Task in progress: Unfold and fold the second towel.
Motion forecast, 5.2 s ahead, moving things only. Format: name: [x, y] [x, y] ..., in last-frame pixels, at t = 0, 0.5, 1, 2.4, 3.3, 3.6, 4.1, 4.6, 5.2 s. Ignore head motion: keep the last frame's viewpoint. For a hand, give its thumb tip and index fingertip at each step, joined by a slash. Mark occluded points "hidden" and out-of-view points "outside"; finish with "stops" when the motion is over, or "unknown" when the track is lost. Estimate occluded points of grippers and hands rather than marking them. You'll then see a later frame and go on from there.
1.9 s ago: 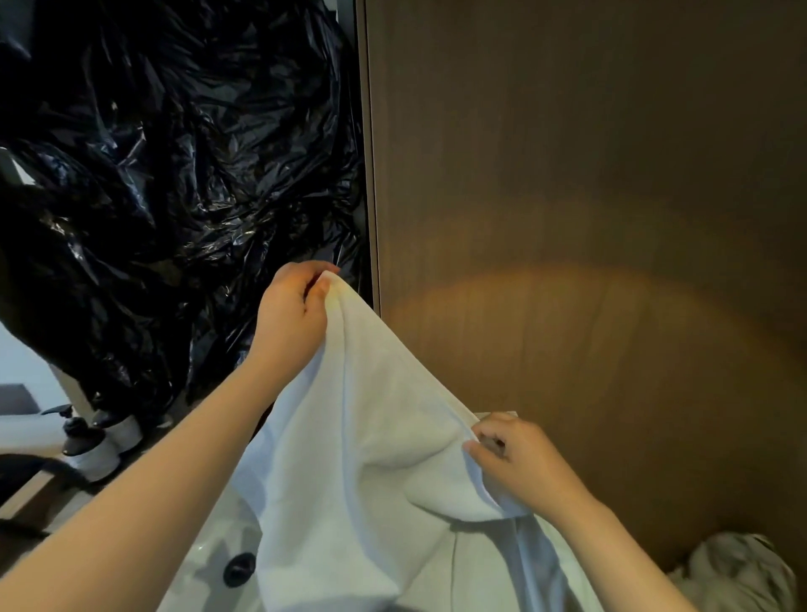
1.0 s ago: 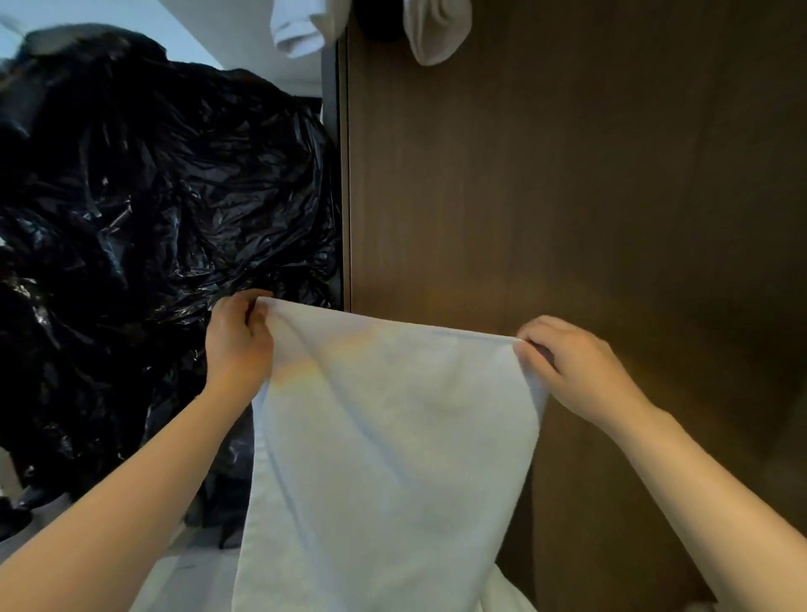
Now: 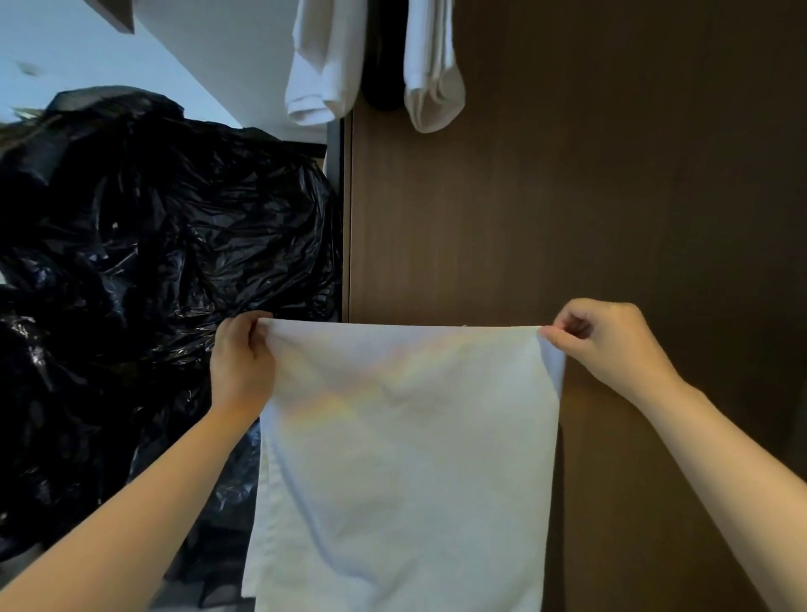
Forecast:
white towel: [406, 486] [403, 511] [425, 608] outside [431, 563] [459, 526] [459, 487] [443, 491] [421, 448]
left hand: [253, 326]/[265, 317] [281, 341]/[285, 333] [419, 471]/[418, 466] outside [317, 546]/[312, 572] [338, 496]/[340, 502] [326, 366]/[325, 368] [330, 396]/[329, 391] [335, 345]/[326, 348]
right hand: [540, 331]/[551, 337] [536, 367]/[531, 362] [444, 463]/[431, 448] [489, 506]/[476, 509] [529, 402]/[522, 403] [556, 351]/[550, 354] [596, 331]/[588, 333] [576, 350]/[568, 353] [583, 356]/[575, 360]

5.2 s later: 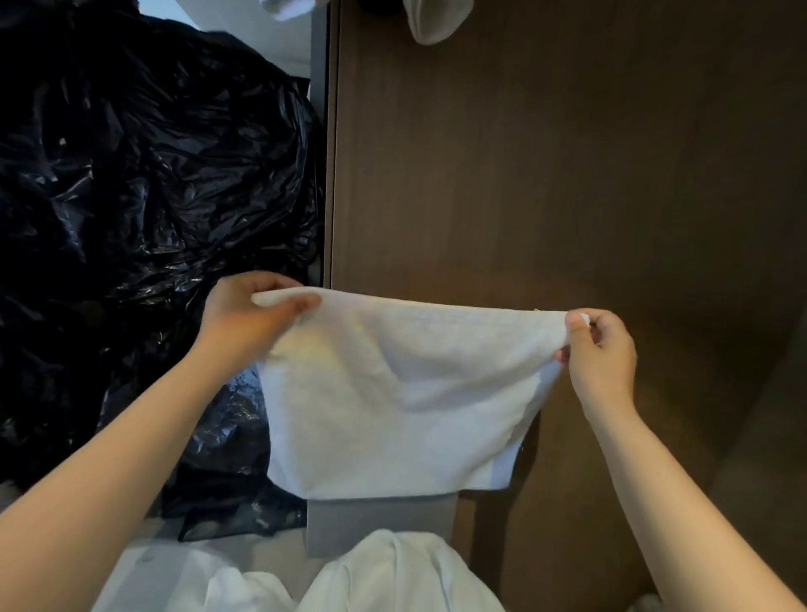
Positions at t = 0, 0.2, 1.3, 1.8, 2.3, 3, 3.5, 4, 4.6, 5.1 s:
white towel: [403, 397] [401, 447] [399, 563] [406, 577] [401, 587] [418, 548] [448, 448] [451, 425] [459, 438] [461, 418]
left hand: [315, 288]/[305, 290] [320, 363]/[313, 361] [334, 475]/[334, 450] [396, 492]/[389, 476] [385, 503]/[384, 504] [372, 532]/[361, 550] [361, 432]/[368, 424] [380, 404]/[386, 400] [351, 461]/[345, 467] [298, 393]/[292, 411]
right hand: [576, 310]/[568, 314] [576, 371]/[569, 369] [489, 475]/[488, 454] [416, 483]/[413, 497] [408, 484]/[406, 497] [459, 429]/[452, 447] [493, 310]/[489, 327] [530, 256]/[522, 273] [531, 263]/[522, 275] [578, 258]/[567, 269]

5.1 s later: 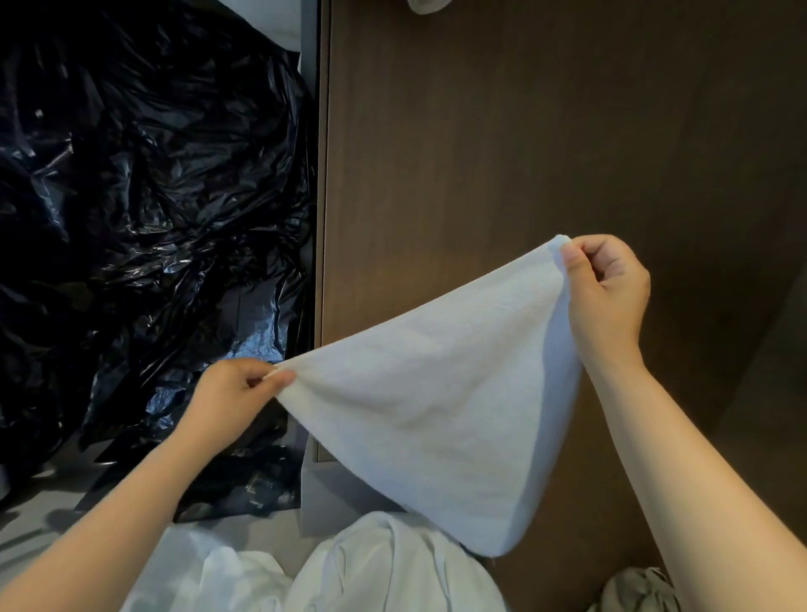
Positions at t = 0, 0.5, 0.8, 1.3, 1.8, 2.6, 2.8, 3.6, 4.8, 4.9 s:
white towel: [454, 397] [403, 397] [405, 428] [412, 450] [406, 505] [398, 544] [399, 547] [396, 522] [401, 529] [402, 536]
left hand: [292, 374]/[286, 391] [260, 263]/[262, 266] [267, 290]/[264, 292] [318, 324]/[316, 332] [364, 404]/[360, 406] [375, 449]/[383, 452] [369, 447]/[377, 452] [365, 448]/[370, 430] [354, 453]/[359, 431] [360, 460]/[363, 436]
right hand: [572, 240]/[561, 251] [610, 254]/[603, 255] [571, 293]/[570, 283] [534, 321]/[545, 317] [438, 399]/[448, 396] [403, 461]/[403, 431] [396, 456]/[422, 455] [462, 436]/[454, 453] [470, 454]/[477, 464] [473, 450]/[484, 465]

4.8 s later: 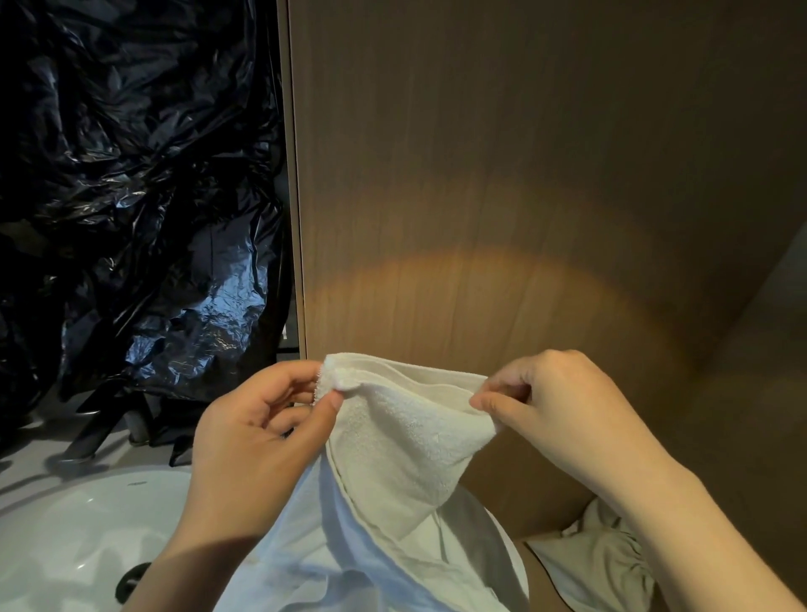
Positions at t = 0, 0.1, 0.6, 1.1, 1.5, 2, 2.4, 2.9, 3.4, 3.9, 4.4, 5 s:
white towel: [391, 473] [392, 480] [384, 477] [388, 436] [367, 382] [445, 324] [432, 348] [402, 414] [408, 436] [450, 430] [475, 416] [386, 522]
left hand: [338, 398]/[340, 374] [344, 405]/[346, 379] [324, 397]/[326, 371] [320, 333]/[322, 310] [333, 250]/[340, 234] [305, 189]/[316, 173] [299, 181]/[301, 166] [301, 285]/[303, 273] [352, 318]/[328, 310] [407, 382]/[395, 367] [397, 416]/[373, 442] [336, 449]/[304, 468]
right hand: [465, 395]/[472, 405] [467, 391]/[479, 405] [467, 423]/[451, 415] [503, 344]/[485, 349] [471, 369]/[469, 368] [511, 189]/[541, 203] [514, 171]/[531, 149] [453, 254]/[467, 231] [414, 317]/[421, 274] [443, 285]/[448, 302] [493, 252]/[493, 273] [495, 385]/[492, 406]

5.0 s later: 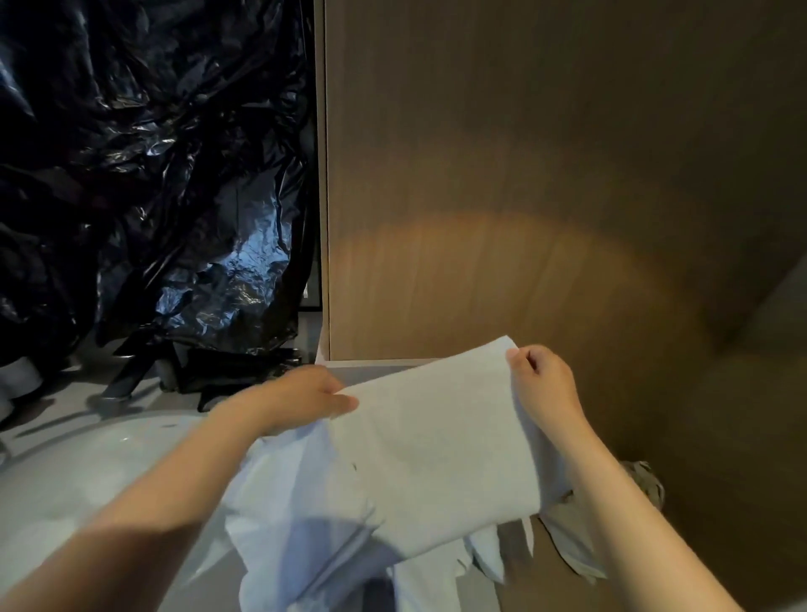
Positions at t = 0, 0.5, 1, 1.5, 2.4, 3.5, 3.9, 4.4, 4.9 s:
white towel: [403, 467] [392, 497] [374, 495] [363, 506] [361, 501] [354, 512] [367, 501] [387, 502] [380, 508]
left hand: [358, 399]/[327, 414] [369, 430]/[354, 449] [246, 554]/[238, 554] [269, 581]/[279, 598] [258, 597]/outside outside outside [253, 590]/outside [241, 513]/[264, 528]
right hand: [514, 347]/[510, 367] [492, 411]/[507, 394] [371, 493]/[383, 489] [374, 492]/[380, 493] [360, 472]/[363, 470] [274, 488]/[261, 477] [257, 479]/[270, 494] [296, 477]/[309, 488] [294, 491]/[302, 493]

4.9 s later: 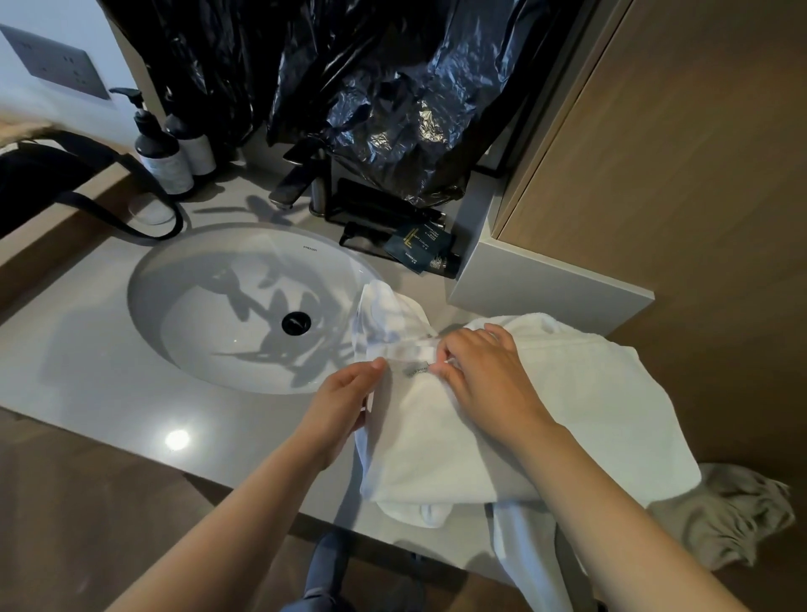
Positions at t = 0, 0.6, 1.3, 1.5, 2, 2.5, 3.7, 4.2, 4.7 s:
white towel: [523, 416] [501, 411] [505, 402] [507, 401] [545, 305] [521, 386] [506, 447] [497, 435] [495, 432]
left hand: [382, 357]/[396, 379] [370, 340]/[361, 374] [394, 312]/[394, 326] [394, 313]/[382, 309] [414, 220]/[409, 214] [420, 430]/[421, 396] [576, 407]/[579, 367] [574, 400]/[578, 388] [615, 391]/[586, 392]
right hand: [436, 360]/[445, 366] [467, 318]/[470, 332] [493, 335]/[499, 326] [540, 351]/[556, 340] [635, 271]/[659, 266] [621, 464]/[629, 447] [636, 511]/[612, 543] [623, 536]/[600, 550] [659, 532]/[636, 513]

